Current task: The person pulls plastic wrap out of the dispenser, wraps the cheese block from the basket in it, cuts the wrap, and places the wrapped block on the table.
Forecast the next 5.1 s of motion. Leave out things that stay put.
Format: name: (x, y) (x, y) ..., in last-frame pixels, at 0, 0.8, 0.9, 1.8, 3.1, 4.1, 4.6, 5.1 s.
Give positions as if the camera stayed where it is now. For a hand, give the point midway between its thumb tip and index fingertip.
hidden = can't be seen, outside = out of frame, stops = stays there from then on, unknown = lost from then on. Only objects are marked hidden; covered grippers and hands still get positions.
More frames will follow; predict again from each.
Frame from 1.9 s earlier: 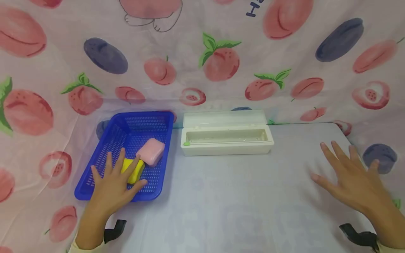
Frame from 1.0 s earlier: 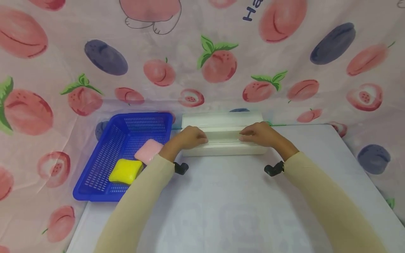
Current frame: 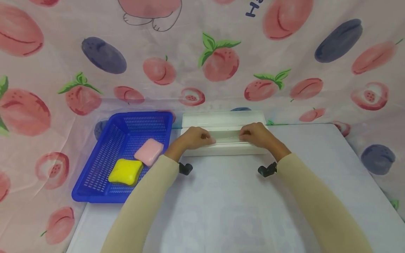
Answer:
clear plastic wrap sheet: (226, 139) (222, 135) (222, 135) (231, 143) (234, 154) (231, 196) stops
left hand: (212, 142) (204, 137) (202, 136) (197, 145) (195, 159) (200, 235) (208, 230) (214, 213)
right hand: (241, 138) (244, 128) (245, 129) (268, 143) (289, 164) (273, 229) (261, 220) (256, 209)

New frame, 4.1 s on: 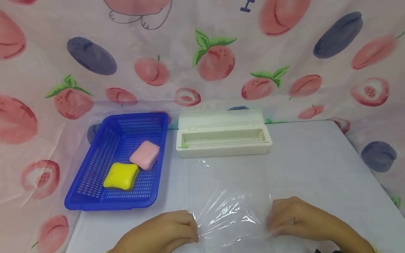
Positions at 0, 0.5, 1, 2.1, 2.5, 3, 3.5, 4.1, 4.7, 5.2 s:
yellow cheese block: (121, 176) (121, 176) (121, 176) (121, 176) (121, 176) (121, 177) (119, 167) (215, 195) (231, 200) (231, 200)
left hand: (197, 242) (207, 234) (212, 216) (132, 159) (124, 164) (123, 169) (117, 160) (210, 185) (227, 191) (227, 192)
right hand: (273, 233) (260, 222) (255, 211) stops

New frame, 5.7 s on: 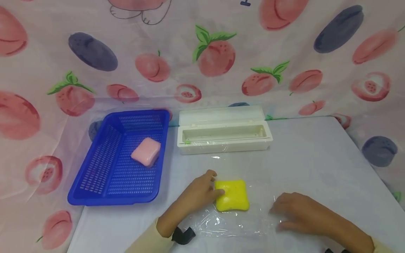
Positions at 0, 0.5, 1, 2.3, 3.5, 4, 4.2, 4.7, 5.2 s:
yellow cheese block: (232, 195) (232, 195) (232, 195) (232, 195) (230, 191) (230, 195) (232, 192) (230, 176) (229, 167)
clear plastic wrap sheet: (228, 197) (230, 198) (230, 193) (227, 182) (227, 180) (228, 181) (228, 179) (228, 169) (228, 163)
left hand: (221, 186) (196, 233) (195, 219) (218, 205) (226, 198) (227, 203) (227, 197) (226, 176) (222, 160)
right hand: (273, 220) (273, 228) (274, 218) (259, 197) (244, 200) (242, 201) (242, 194) (239, 171) (237, 159)

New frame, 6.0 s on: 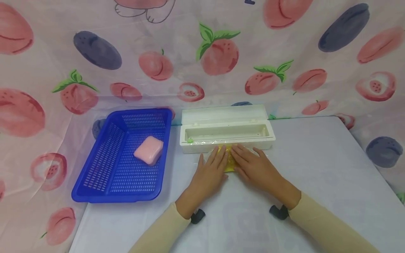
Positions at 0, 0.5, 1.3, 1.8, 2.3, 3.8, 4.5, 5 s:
left hand: (228, 165) (202, 145) (189, 142) stops
right hand: (234, 160) (225, 150) (189, 138) (188, 140) (187, 140) (186, 140) (187, 140) (192, 137)

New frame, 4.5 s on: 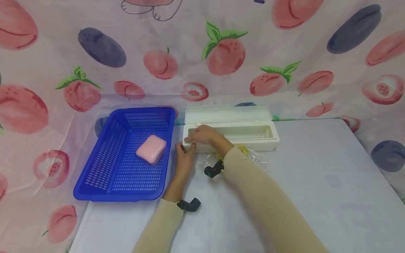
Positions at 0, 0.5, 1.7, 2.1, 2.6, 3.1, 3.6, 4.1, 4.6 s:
yellow cheese block: (235, 155) (235, 155) (235, 155) (235, 155) (235, 155) (235, 155) (234, 162) (238, 183) (237, 187)
clear plastic wrap sheet: (235, 156) (235, 156) (235, 156) (235, 156) (235, 156) (235, 159) (235, 162) (238, 183) (234, 188)
green slide cutter: hidden hidden (247, 139) (269, 138) (276, 138) stops
left hand: (192, 142) (191, 142) (191, 143) (191, 143) (188, 143) (209, 152) (215, 158) (215, 170) (229, 177)
right hand: (190, 139) (195, 137) (249, 135) (272, 133) (278, 141) (263, 155) (250, 160) (252, 167) (232, 174)

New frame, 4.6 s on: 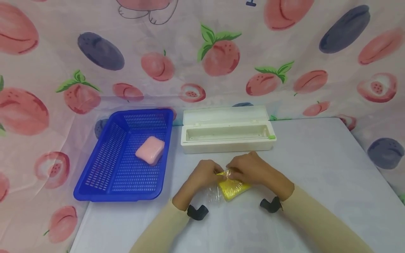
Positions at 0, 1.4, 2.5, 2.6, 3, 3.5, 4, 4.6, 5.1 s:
clear plastic wrap sheet: (230, 186) (231, 180) (230, 176) (230, 176) (230, 176) (230, 176) (230, 177) (229, 180) (229, 196)
left hand: (226, 177) (225, 201) (228, 187) (230, 188) (230, 195) (227, 193) (232, 191) (234, 185) (227, 182)
right hand: (229, 173) (240, 205) (237, 190) (237, 191) (240, 191) (241, 192) (242, 190) (246, 189) (242, 208)

